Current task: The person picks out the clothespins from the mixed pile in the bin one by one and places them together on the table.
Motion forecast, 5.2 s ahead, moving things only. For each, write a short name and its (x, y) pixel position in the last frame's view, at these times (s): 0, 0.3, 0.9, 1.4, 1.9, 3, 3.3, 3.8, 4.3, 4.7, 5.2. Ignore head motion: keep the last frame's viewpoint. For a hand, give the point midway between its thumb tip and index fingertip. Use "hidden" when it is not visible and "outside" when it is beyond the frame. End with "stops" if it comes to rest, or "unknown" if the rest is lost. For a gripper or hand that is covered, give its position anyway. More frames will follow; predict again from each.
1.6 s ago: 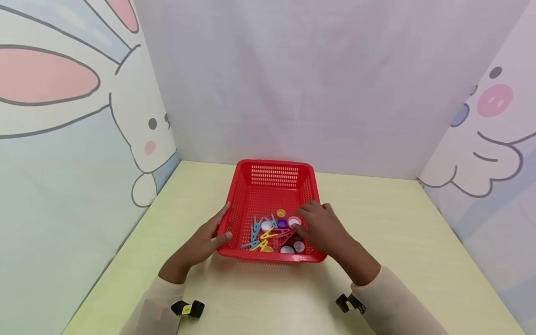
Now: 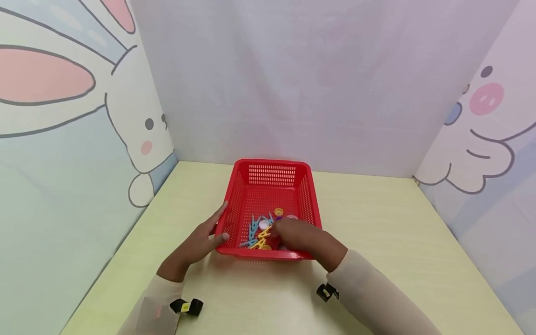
red clothespin: hidden hidden (276, 241) (277, 240) (279, 234) (279, 212) (289, 200) (320, 184) (326, 192) (328, 197) (325, 202)
right hand: (271, 249) (273, 250) (276, 252) (275, 251) (274, 243) (281, 224) (290, 212) (321, 188) (327, 197) (328, 202) (325, 209)

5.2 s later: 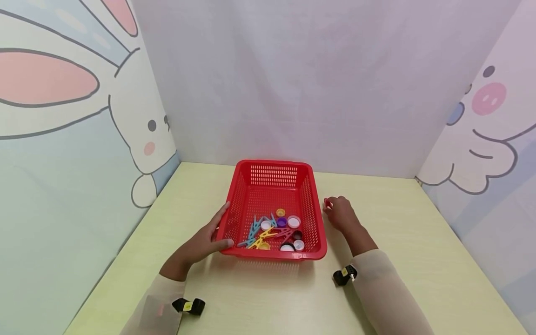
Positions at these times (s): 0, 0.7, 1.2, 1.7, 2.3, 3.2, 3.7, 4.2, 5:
right hand: (327, 209) (326, 212) (330, 205) (325, 197) (300, 213) (282, 249) (281, 252) (283, 253) (281, 242)

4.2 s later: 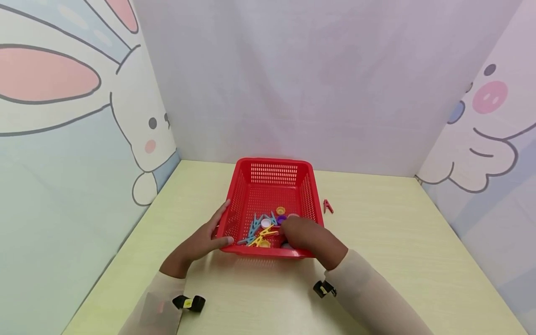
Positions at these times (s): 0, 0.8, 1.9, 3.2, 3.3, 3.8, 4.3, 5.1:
red clothespin: (283, 235) (278, 229) (281, 223) (307, 184) (314, 183) (335, 188) (338, 194) (339, 205)
right hand: (282, 250) (280, 240) (285, 232) (308, 193) (315, 191) (337, 193) (340, 201) (339, 211)

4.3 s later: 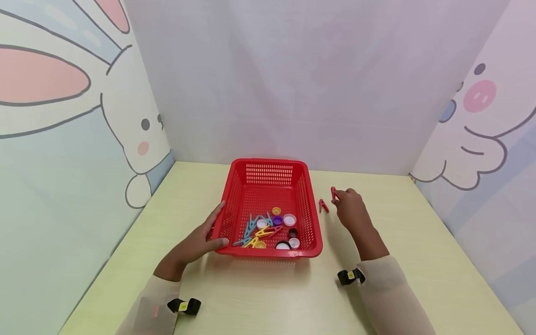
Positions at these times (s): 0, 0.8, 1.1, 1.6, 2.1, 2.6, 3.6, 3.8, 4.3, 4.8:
red clothespin: (333, 194) (334, 204) stops
right hand: (335, 201) (335, 210) (333, 213) (333, 212) (333, 212) (332, 210) (335, 196) (331, 196) (301, 214) (282, 235)

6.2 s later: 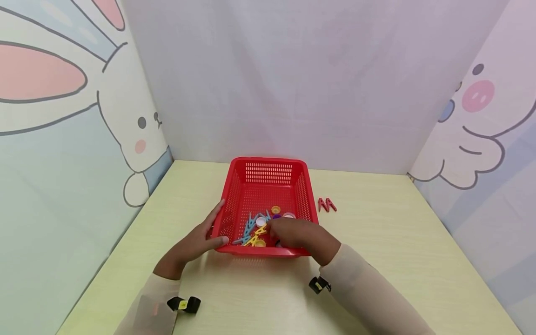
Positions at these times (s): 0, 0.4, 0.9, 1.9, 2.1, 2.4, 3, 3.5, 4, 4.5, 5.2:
red clothespin: hidden (271, 228) (272, 219) (273, 215) (274, 215) (277, 212) (274, 214) (274, 211) (274, 208) (289, 195) (328, 181)
right hand: (272, 251) (272, 250) (272, 237) (274, 229) (276, 228) (279, 226) (277, 224) (279, 221) (276, 224) (289, 206) (331, 187)

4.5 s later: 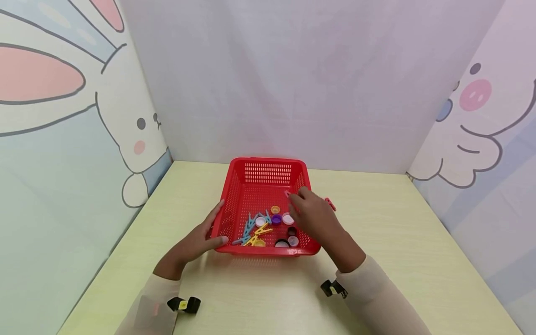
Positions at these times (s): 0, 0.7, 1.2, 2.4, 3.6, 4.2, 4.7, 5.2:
red clothespin: (288, 195) (327, 181) (339, 187) (343, 196) (339, 204) stops
right hand: (289, 206) (330, 187) (342, 191) (345, 199) (343, 208) (342, 209) (343, 209) (348, 202)

